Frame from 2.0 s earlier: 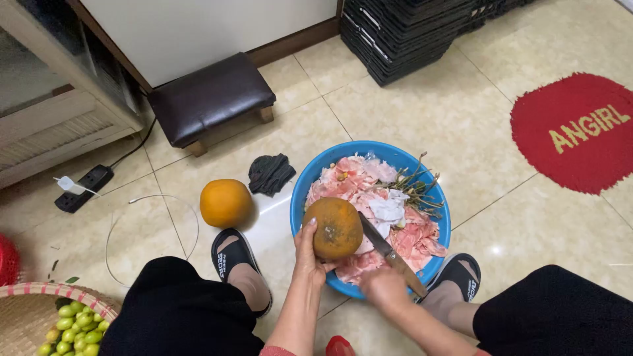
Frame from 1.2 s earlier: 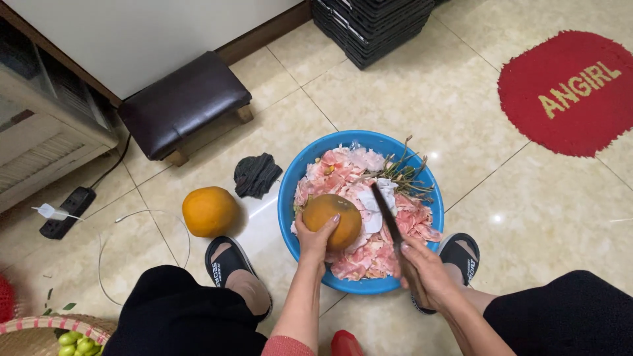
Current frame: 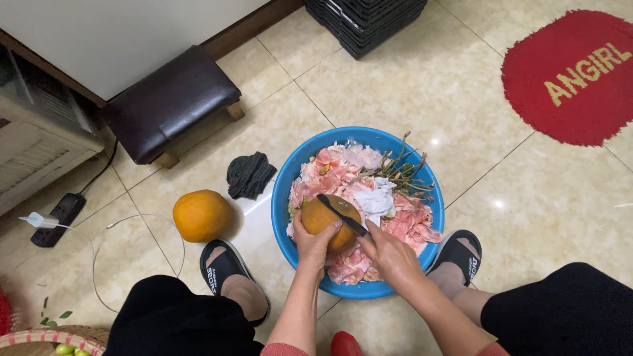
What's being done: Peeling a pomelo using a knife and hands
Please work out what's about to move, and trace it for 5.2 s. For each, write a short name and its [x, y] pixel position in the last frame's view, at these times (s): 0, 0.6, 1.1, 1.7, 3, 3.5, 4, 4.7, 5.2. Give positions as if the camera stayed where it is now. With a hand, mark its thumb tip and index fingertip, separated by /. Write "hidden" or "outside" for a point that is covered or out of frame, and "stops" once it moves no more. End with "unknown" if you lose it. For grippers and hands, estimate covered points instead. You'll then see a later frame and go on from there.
pomelo with brown-speckled yellow rind: [330, 223] [331, 223] [330, 223] [359, 244] [340, 235] [360, 237] [345, 230] [356, 235] [349, 235]
knife with wooden handle: [360, 229] [357, 223] [357, 218] [397, 246] [362, 220] [386, 234] [378, 231] [382, 235] [378, 238]
left hand: [339, 223]/[303, 209] [345, 223]/[306, 208] [343, 224]/[305, 208] [360, 237]/[324, 219] [345, 246]/[324, 207] [372, 260]/[342, 211] [352, 241]/[325, 206] [372, 254]/[337, 212] [360, 250]/[330, 217]
right hand: [360, 241]/[364, 222] [359, 231]/[363, 214] [356, 223]/[358, 208] [391, 238]/[385, 235] [362, 225]/[354, 210] [384, 229]/[377, 231] [381, 237]/[378, 218] [383, 241]/[379, 229] [377, 244]/[377, 224]

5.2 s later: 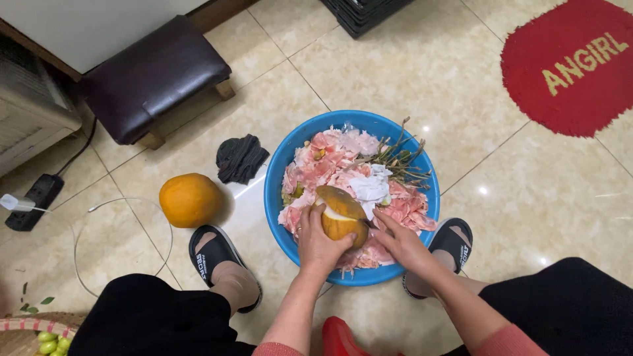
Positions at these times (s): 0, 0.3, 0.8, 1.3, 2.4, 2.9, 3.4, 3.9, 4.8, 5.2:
pomelo with brown-speckled yellow rind: [343, 222] [340, 221] [345, 219] [339, 224] [343, 229] [348, 226] [345, 235] [349, 229] [347, 229] [345, 239]
knife with wooden handle: [372, 224] [371, 218] [373, 233] [364, 215] [370, 212] [376, 220] [381, 228] [378, 216] [353, 207] [377, 243]
left hand: [354, 237]/[324, 203] [348, 235]/[321, 202] [362, 240]/[331, 207] [349, 240]/[325, 207] [361, 245]/[338, 210] [376, 252]/[349, 215] [374, 254]/[348, 220] [373, 249]/[355, 211] [369, 258]/[344, 208] [378, 255]/[345, 200]
right hand: [371, 231]/[372, 211] [366, 209]/[361, 214] [374, 244]/[377, 219] [365, 214]/[361, 205] [365, 219]/[361, 202] [378, 227]/[374, 214] [382, 233]/[377, 213] [379, 222]/[373, 210] [371, 220]/[360, 205] [374, 257]/[372, 229]

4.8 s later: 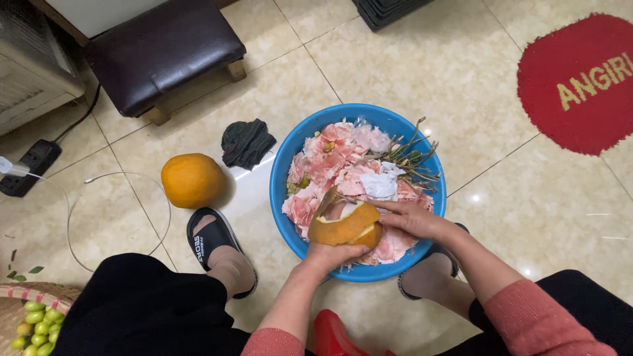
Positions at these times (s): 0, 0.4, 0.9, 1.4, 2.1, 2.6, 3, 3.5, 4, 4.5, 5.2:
knife with wooden handle: [360, 203] [380, 241] [389, 225] [363, 196] [386, 218] [361, 201] [392, 237] [370, 200] [394, 245] [383, 210] [395, 240]
left hand: [371, 255]/[350, 203] [380, 253]/[352, 195] [371, 242]/[346, 189] [373, 242]/[351, 196] [377, 247]/[343, 197] [378, 247]/[346, 190] [370, 245]/[340, 200] [369, 248]/[341, 200] [378, 245]/[342, 199] [376, 244]/[347, 201] [385, 253]/[362, 210]
right hand: [377, 217]/[367, 202] [376, 254]/[375, 227] [383, 229]/[385, 204] [382, 221]/[379, 204] [382, 225]/[382, 202] [378, 229]/[376, 208] [393, 253]/[403, 219] [376, 212]/[370, 196] [393, 259]/[400, 223] [378, 217]/[373, 199] [391, 250]/[401, 217]

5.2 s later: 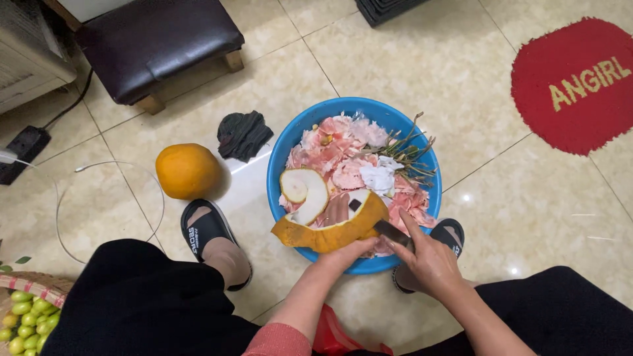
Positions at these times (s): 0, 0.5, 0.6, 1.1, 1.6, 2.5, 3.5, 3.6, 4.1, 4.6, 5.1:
pomelo with brown-speckled yellow rind: [358, 216] [362, 220] [363, 221] [357, 234] [356, 231] [356, 225] [359, 222] [361, 221] [358, 214] [363, 214] [362, 209]
knife with wooden handle: [394, 233] [392, 217] [379, 208] [369, 226] [400, 243] [389, 222] [400, 221] [390, 209] [390, 223] [395, 206] [398, 220]
left hand: [384, 246]/[362, 204] [384, 254]/[362, 220] [376, 269]/[355, 236] [356, 243]/[338, 218] [365, 236]/[349, 210] [361, 237]/[340, 185] [368, 230]/[350, 191] [372, 235]/[352, 192] [373, 225]/[346, 181] [374, 227]/[352, 187] [372, 218]/[350, 181]
right hand: [390, 244]/[400, 211] [392, 225]/[386, 205] [398, 229]/[392, 208] [384, 250]/[382, 221] [398, 254]/[400, 224] [386, 232]/[383, 206] [394, 229]/[394, 206] [389, 218]/[384, 196] [383, 232]/[382, 201] [389, 215]/[384, 190] [394, 230]/[393, 196]

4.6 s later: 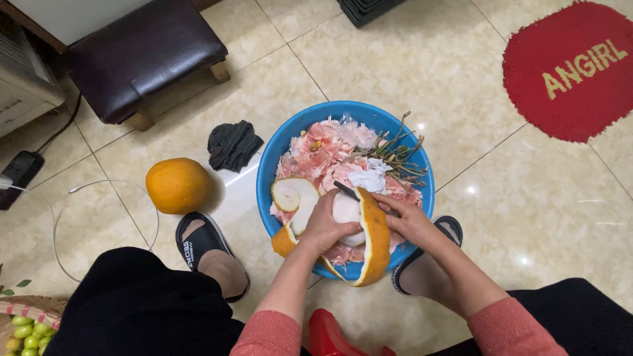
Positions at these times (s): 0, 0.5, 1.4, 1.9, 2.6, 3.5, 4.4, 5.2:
pomelo with brown-speckled yellow rind: [350, 217] [349, 212] [351, 221] [344, 211] [347, 216] [339, 205] [348, 212] [342, 203]
knife with wooden handle: [382, 207] [386, 221] [372, 202] [388, 230] [386, 211] [385, 215] [377, 198] [383, 213]
left hand: [361, 229]/[339, 190] [359, 221]/[337, 184] [360, 238]/[343, 195] [355, 222]/[329, 184] [356, 229]/[333, 190] [357, 216]/[334, 178] [361, 231]/[337, 188] [354, 215]/[335, 178]
right hand: [375, 216]/[370, 191] [382, 231]/[379, 197] [384, 214]/[368, 195] [384, 241]/[386, 206] [381, 225]/[379, 198] [383, 225]/[385, 194] [376, 208]/[365, 183] [383, 226]/[384, 183]

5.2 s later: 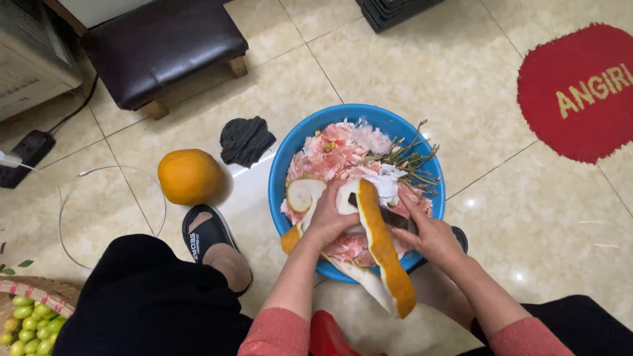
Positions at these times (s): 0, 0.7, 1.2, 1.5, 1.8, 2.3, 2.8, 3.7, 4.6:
pomelo with brown-speckled yellow rind: [353, 206] [360, 215] [351, 210] [354, 211] [353, 212] [354, 219] [353, 213] [354, 219] [333, 211]
knife with wooden handle: [394, 219] [386, 200] [384, 214] [394, 221] [388, 212] [367, 196] [388, 227] [389, 219] [366, 211]
left hand: [365, 219]/[347, 181] [369, 233]/[352, 192] [367, 224]/[342, 181] [365, 227]/[346, 188] [363, 229]/[344, 191] [365, 238]/[347, 196] [363, 229]/[342, 187] [365, 237]/[345, 202] [340, 223]/[320, 184]
right hand: [393, 231]/[397, 189] [385, 210]/[377, 184] [377, 224]/[371, 192] [392, 234]/[393, 201] [383, 222]/[377, 189] [383, 214]/[370, 191] [386, 239]/[384, 202] [379, 224]/[375, 197] [360, 224]/[362, 184]

